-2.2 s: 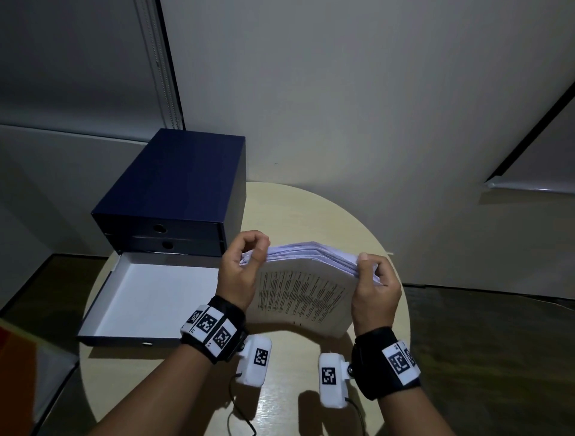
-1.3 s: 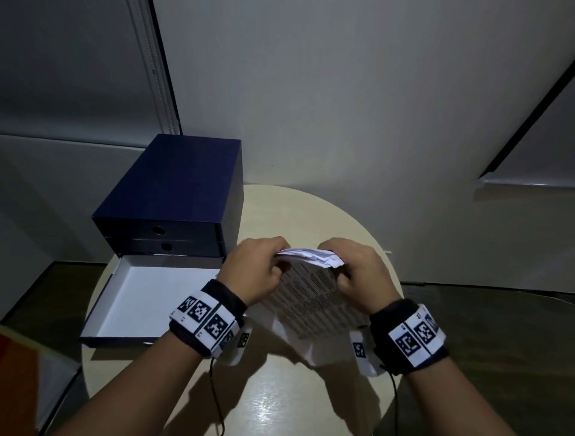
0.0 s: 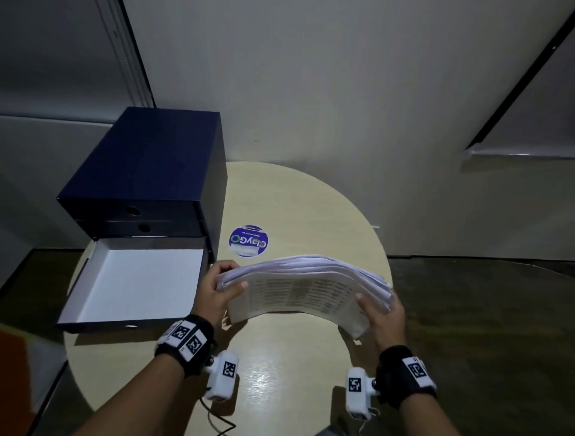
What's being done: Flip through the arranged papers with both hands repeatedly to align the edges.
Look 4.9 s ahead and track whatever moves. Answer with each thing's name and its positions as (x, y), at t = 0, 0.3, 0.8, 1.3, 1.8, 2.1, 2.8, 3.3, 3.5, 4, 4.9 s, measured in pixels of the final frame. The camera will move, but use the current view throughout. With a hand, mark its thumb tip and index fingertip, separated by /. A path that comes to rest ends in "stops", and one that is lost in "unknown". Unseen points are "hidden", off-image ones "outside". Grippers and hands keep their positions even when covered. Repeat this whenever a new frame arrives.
left hand: (249, 283)/(240, 270) (243, 259)/(244, 262) (238, 256)/(240, 259) (243, 259)/(241, 259) (243, 258)/(239, 257) (247, 297)/(243, 261) (241, 292)/(236, 275) (236, 261)/(236, 262) (236, 259)/(237, 261) (234, 299)/(238, 275) (282, 240)/(288, 225)
right hand: (355, 297)/(366, 281) (371, 269)/(372, 280) (377, 276)/(375, 274) (377, 279)/(376, 275) (376, 270)/(381, 266) (356, 310)/(373, 281) (355, 310)/(364, 293) (364, 277)/(370, 276) (368, 276)/(370, 278) (360, 313)/(370, 283) (320, 263)/(307, 249)

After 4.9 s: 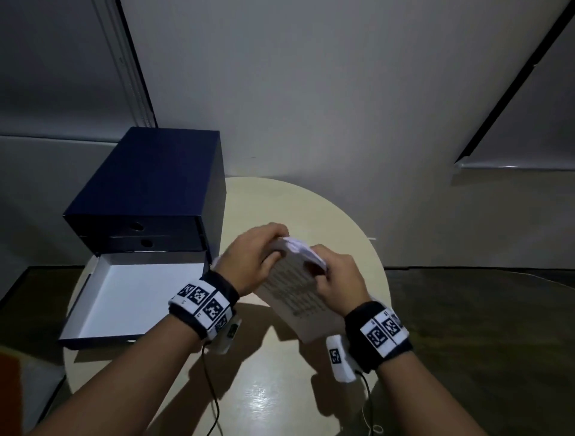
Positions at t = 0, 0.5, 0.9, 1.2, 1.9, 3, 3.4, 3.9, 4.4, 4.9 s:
stack of printed papers: (295, 289) (290, 276) (294, 276) (294, 282) (307, 306) (290, 307) (289, 307) (287, 300) stops
left hand: (281, 252)/(287, 238) (253, 249)/(238, 234) (255, 247)/(242, 230) (257, 256)/(258, 243) (242, 291)/(240, 279) (228, 275)/(231, 283) (225, 274)/(231, 278) (232, 290)/(231, 278) (231, 283)/(229, 280) (223, 270)/(228, 271)
right hand: (318, 273)/(306, 260) (322, 265)/(322, 258) (332, 267)/(332, 258) (334, 266)/(341, 250) (364, 288)/(368, 271) (361, 297)/(365, 296) (358, 292)/(364, 291) (348, 309)/(349, 299) (346, 299)/(360, 287) (359, 285)/(357, 287)

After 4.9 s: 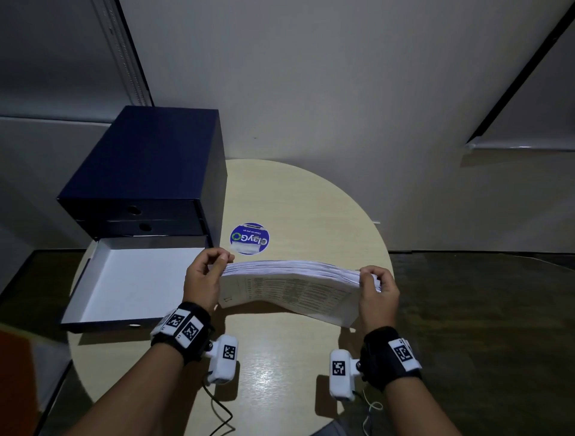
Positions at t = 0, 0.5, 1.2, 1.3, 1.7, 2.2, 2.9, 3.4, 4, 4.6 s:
stack of printed papers: (293, 287) (289, 282) (293, 269) (298, 258) (280, 260) (278, 268) (277, 273) (277, 266) (281, 266) (277, 273)
left hand: (224, 255)/(228, 256) (242, 283)/(224, 255) (248, 235)/(231, 202) (240, 225)/(221, 201) (239, 253)/(231, 229) (244, 246)/(231, 226) (224, 220)/(232, 223) (234, 236)/(235, 223) (238, 261)/(230, 242) (225, 222)/(229, 221)
right hand: (364, 271)/(361, 273) (363, 269)/(364, 266) (342, 248)/(330, 240) (346, 238)/(339, 228) (317, 264)/(328, 241) (318, 262)/(334, 241) (335, 234)/(328, 238) (327, 250)/(324, 240) (321, 278)/(329, 259) (334, 232)/(333, 240)

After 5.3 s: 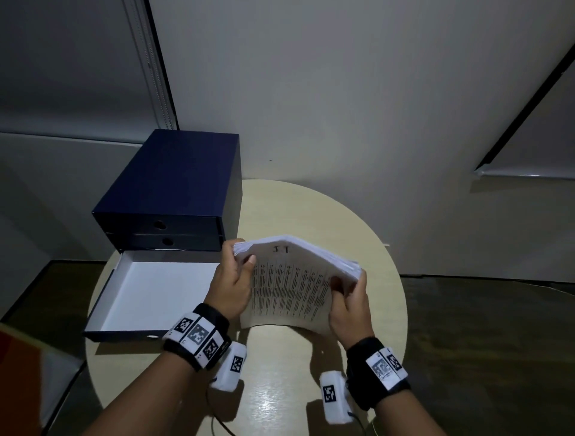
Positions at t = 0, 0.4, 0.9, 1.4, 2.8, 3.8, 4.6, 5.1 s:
stack of printed papers: (292, 283) (297, 286) (293, 280) (290, 298) (329, 298) (305, 304) (305, 307) (326, 269)
left hand: (251, 256)/(249, 247) (261, 273)/(254, 256) (252, 279)/(258, 254) (248, 271)/(250, 249) (265, 296)/(261, 284) (250, 279)/(246, 283) (249, 296)/(241, 284) (300, 251)/(307, 236)
right hand: (334, 280)/(339, 269) (335, 291)/(356, 266) (260, 284)/(272, 234) (334, 274)/(341, 243) (382, 257)/(375, 253) (364, 299)/(373, 293) (364, 317)/(374, 298) (340, 238)/(325, 226)

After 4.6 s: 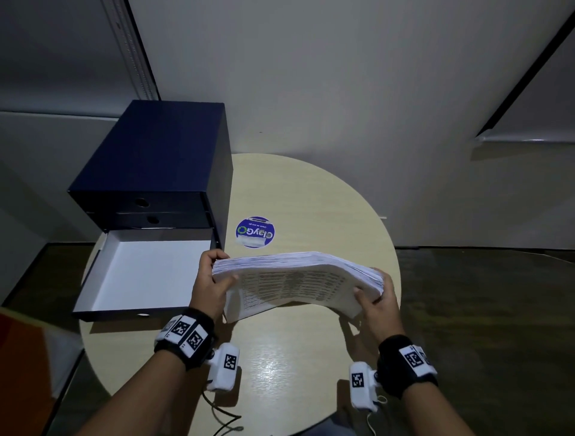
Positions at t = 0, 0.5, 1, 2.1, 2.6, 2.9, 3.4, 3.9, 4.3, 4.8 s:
stack of printed papers: (295, 281) (312, 242) (295, 243) (289, 256) (288, 253) (289, 255) (286, 261) (286, 255) stops
left hand: (238, 272)/(229, 260) (285, 225)/(292, 209) (251, 219)/(242, 193) (239, 201)/(245, 208) (247, 229)/(246, 215) (247, 238)/(239, 227) (243, 248)/(237, 229) (246, 247)/(237, 228) (237, 208)/(231, 206) (248, 221)/(233, 202)
right hand: (355, 290)/(365, 270) (325, 208)/(311, 197) (338, 230)/(346, 213) (344, 216)/(340, 222) (334, 239)/(333, 226) (331, 250)/(338, 233) (326, 266)/(338, 246) (321, 262)/(335, 244) (340, 211)/(342, 217) (335, 220)/(347, 212)

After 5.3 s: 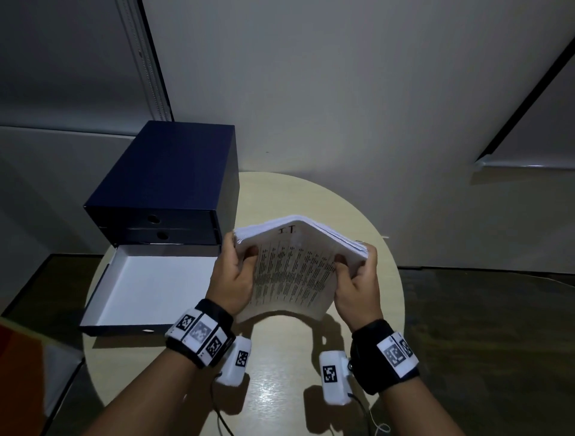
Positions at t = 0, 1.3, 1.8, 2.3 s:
stack of printed papers: (293, 267) (286, 277) (293, 263) (293, 267)
left hand: (255, 249)/(254, 234) (248, 262)/(250, 242) (255, 242)/(250, 221) (258, 275)/(254, 254)
right hand: (338, 259)/(347, 247) (336, 268)/(330, 244) (339, 247)/(343, 238) (329, 289)/(339, 268)

